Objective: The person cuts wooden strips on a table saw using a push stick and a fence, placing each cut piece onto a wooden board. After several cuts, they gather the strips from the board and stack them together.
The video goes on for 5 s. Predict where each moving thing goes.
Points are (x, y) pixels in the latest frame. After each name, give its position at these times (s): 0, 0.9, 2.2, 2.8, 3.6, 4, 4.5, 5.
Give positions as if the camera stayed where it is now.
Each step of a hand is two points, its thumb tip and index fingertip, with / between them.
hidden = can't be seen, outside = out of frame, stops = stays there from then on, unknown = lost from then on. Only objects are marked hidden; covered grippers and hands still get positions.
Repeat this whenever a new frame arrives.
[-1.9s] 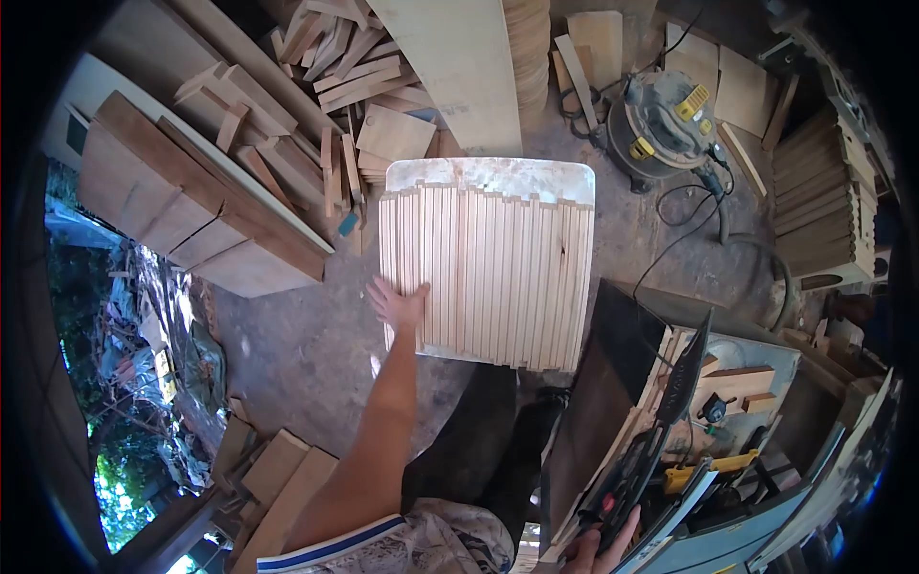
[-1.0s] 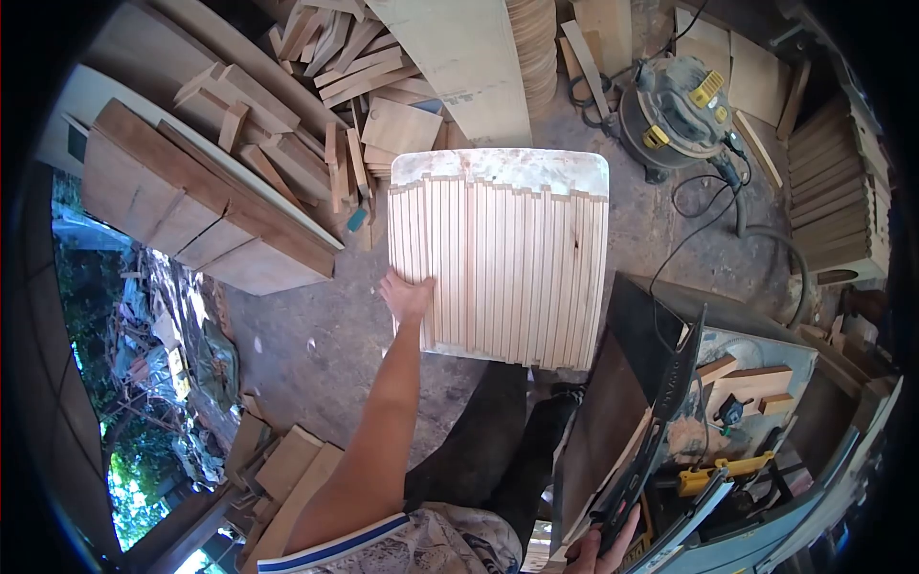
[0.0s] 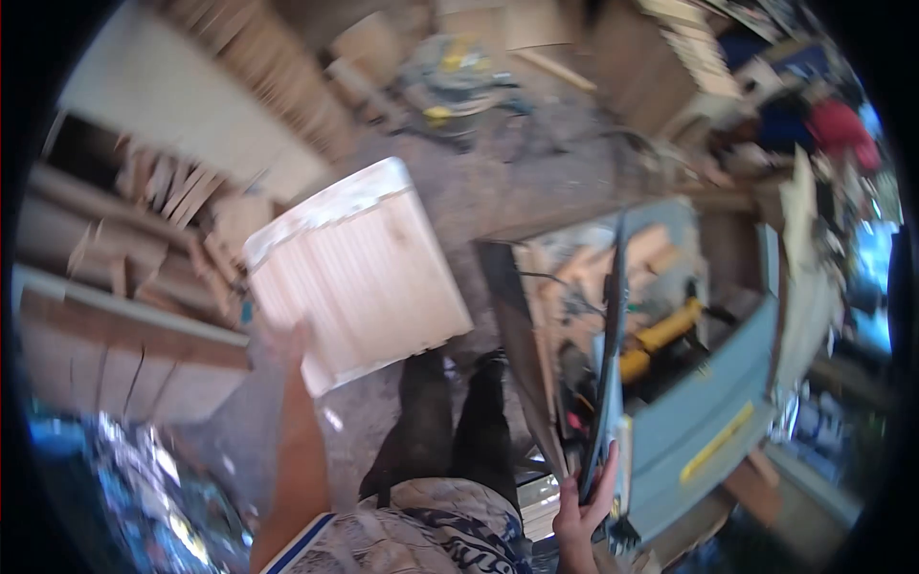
black push stick: (610, 366) (687, 554) (619, 564) (623, 573) (615, 567) (650, 553) (704, 517) (739, 485)
pale wooden strip: hidden (686, 525) (652, 524) (683, 515) (712, 505) (730, 493) (763, 462) (775, 414)
left hand: (299, 322)/(267, 323) (725, 494)/(728, 487) (623, 553)/(658, 535) (650, 535)/(687, 512) (675, 513)/(707, 489) (703, 492)/(724, 474) (736, 452)/(751, 438) (758, 426)/(770, 413)
right hand: (567, 478)/(612, 443) (645, 552)/(647, 556) (589, 547)/(588, 553) outside outside outside (648, 562)/(678, 547) (694, 524)/(718, 509)

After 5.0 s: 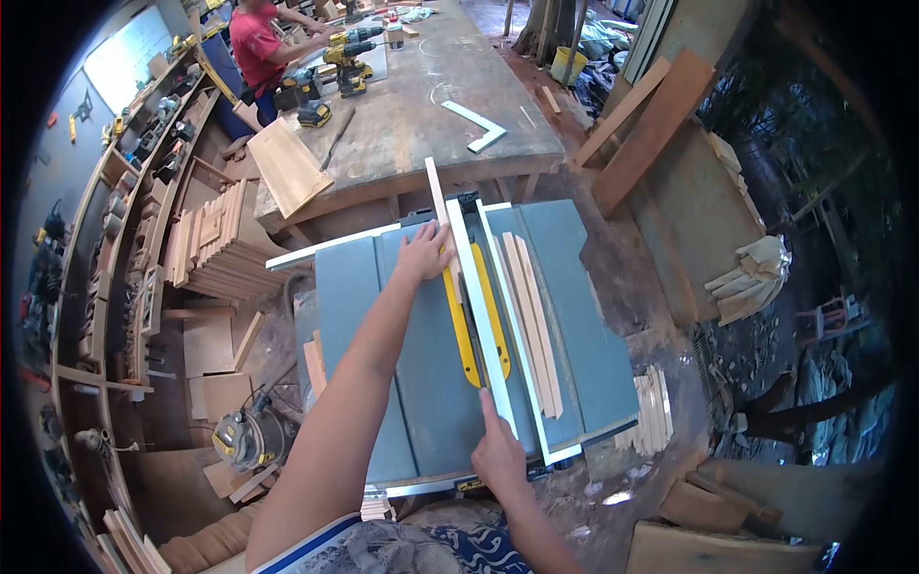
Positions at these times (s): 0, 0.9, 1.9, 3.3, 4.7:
black push stick: (474, 337) (273, 383) (292, 536) (648, 402) (584, 489)
pale wooden strip: (442, 215) (225, 439) outside hidden hidden
pale wooden strip: (543, 324) hidden hidden (559, 361) (491, 418)
left hand: (453, 249)/(445, 221) (239, 470)/(233, 448) outside (446, 484)/(440, 461) (498, 476)/(482, 426)
right hand: (488, 436)/(490, 388) (345, 457)/(316, 421) (327, 570)/(309, 554) (587, 462)/(593, 464) (525, 525)/(532, 524)

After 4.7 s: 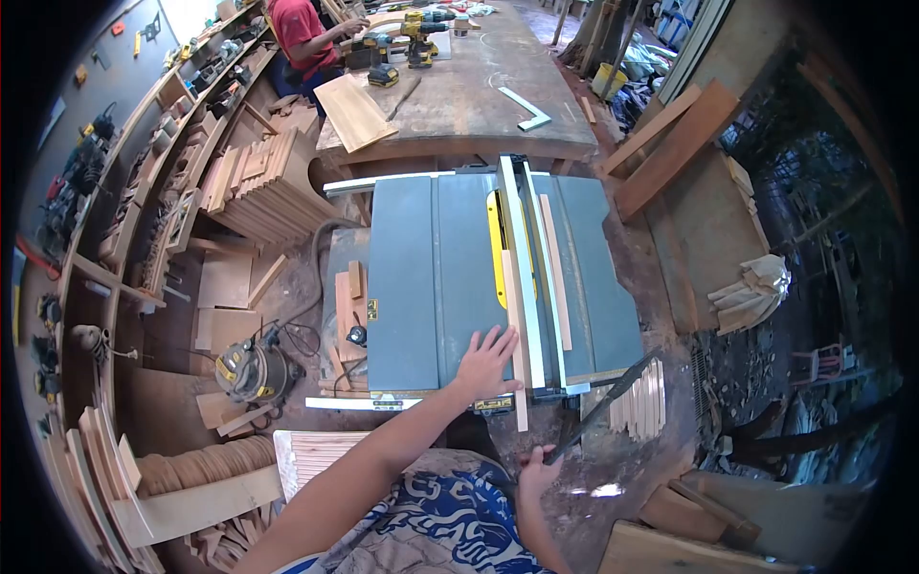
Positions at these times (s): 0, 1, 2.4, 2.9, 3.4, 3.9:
black push stick: (596, 412) (527, 415) (516, 210) (425, 202) (274, 409) (290, 420)
pale wooden strip: (515, 340) (512, 287) (487, 152) (340, 217) (307, 506) (330, 523)
right hand: (538, 445)/(544, 445) (519, 504)/(530, 466) (533, 280)/(532, 242) (453, 279)/(446, 237) (326, 448)/(309, 423) (319, 470)/(326, 431)

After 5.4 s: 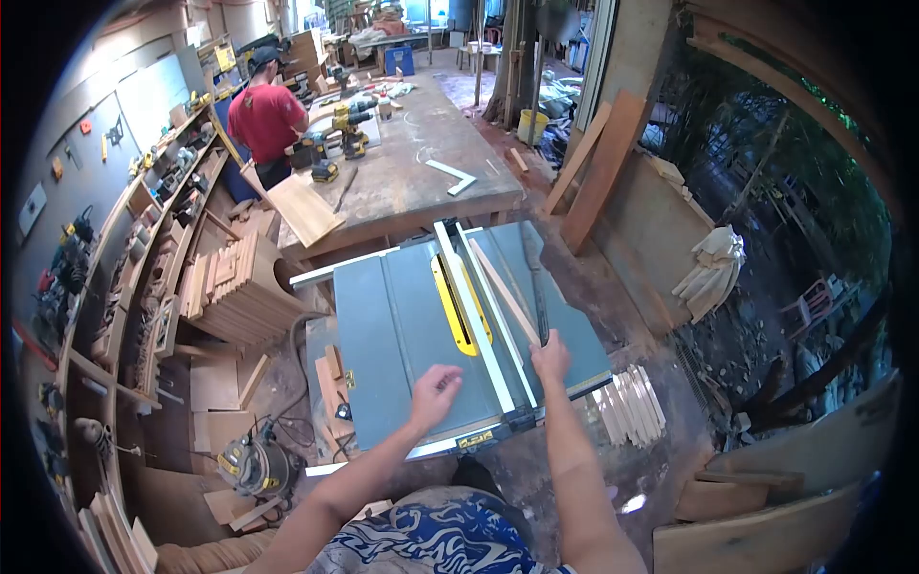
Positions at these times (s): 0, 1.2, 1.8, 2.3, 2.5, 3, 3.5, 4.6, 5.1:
black push stick: (540, 294) (543, 414) (533, 396) (515, 472) (509, 457) (493, 408) (470, 333) (451, 240) (262, 377)
pale wooden strip: (507, 294) (488, 408) (474, 372) (465, 348) (463, 343) (454, 309) (439, 256) (375, 252) (240, 446)
left hand: (458, 376)/(459, 368) (500, 446)/(489, 411) (492, 412)/(470, 366) (484, 388)/(463, 343) (482, 382)/(462, 339) (461, 331)/(454, 305) (445, 275)/(440, 259) (389, 255)/(378, 247) (255, 467)/(248, 453)
right hand: (536, 339)/(551, 327) (512, 478)/(521, 478) (510, 467)/(515, 463) (537, 548)/(537, 520) (530, 535)/(529, 504) (510, 484)/(507, 448) (488, 405)/(484, 368) (464, 304)/(468, 275) (315, 419)/(296, 388)

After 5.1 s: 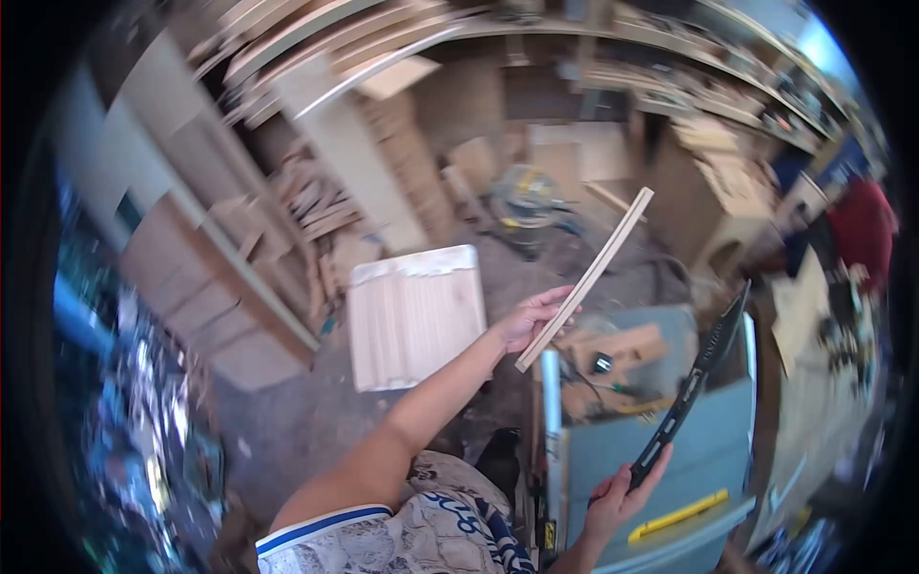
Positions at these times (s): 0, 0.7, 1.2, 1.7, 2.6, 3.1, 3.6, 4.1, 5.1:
black push stick: (694, 385) (530, 355) (677, 524) outside outside outside outside outside outside
pale wooden strip: (586, 280) (385, 324) hidden hidden hidden hidden hidden hidden hidden
pale wooden strip: hidden hidden hidden hidden outside (548, 562) (584, 562) (609, 553) (663, 549)
left hand: (558, 304)/(573, 284) (390, 344)/(380, 333) (399, 331)/(389, 325) (582, 332)/(587, 321) (614, 560)/(623, 556) outside/(568, 573) outside/(593, 572) (586, 572)/(628, 560) (652, 550)/(675, 543)
right hand: (629, 467)/(670, 444) (480, 407)/(506, 382) (613, 510)/(638, 507) outside outside (465, 570)/outside outside outside outside

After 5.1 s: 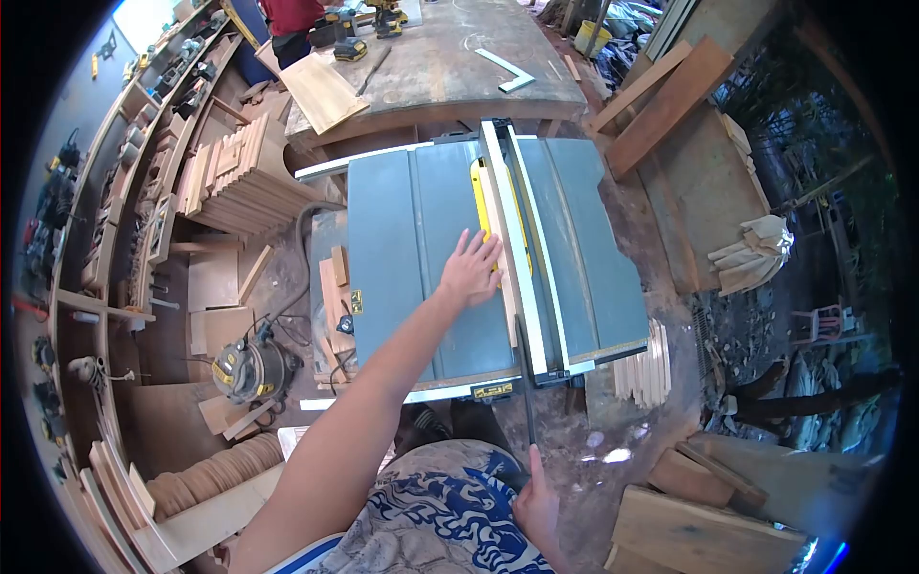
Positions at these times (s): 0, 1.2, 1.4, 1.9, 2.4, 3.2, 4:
black push stick: (527, 390) (498, 206) (508, 186) (399, 195) (384, 300) (407, 321) hidden
pale wooden strip: (500, 254) (478, 113) (467, 120) (307, 184) (313, 503) (379, 511) (343, 504)
left hand: (501, 268)/(499, 236) (481, 138)/(474, 119) (466, 120)/(466, 108) (308, 207)/(312, 193) (322, 506)/(327, 504) (376, 510)/(386, 507) (366, 529)/(367, 532)
right hand: (528, 482)/(535, 445) (512, 285)/(515, 240) (528, 243)/(529, 201) (419, 273)/(431, 249) (406, 365)/(399, 341) (423, 458)/(416, 447) (360, 508)/(351, 504)

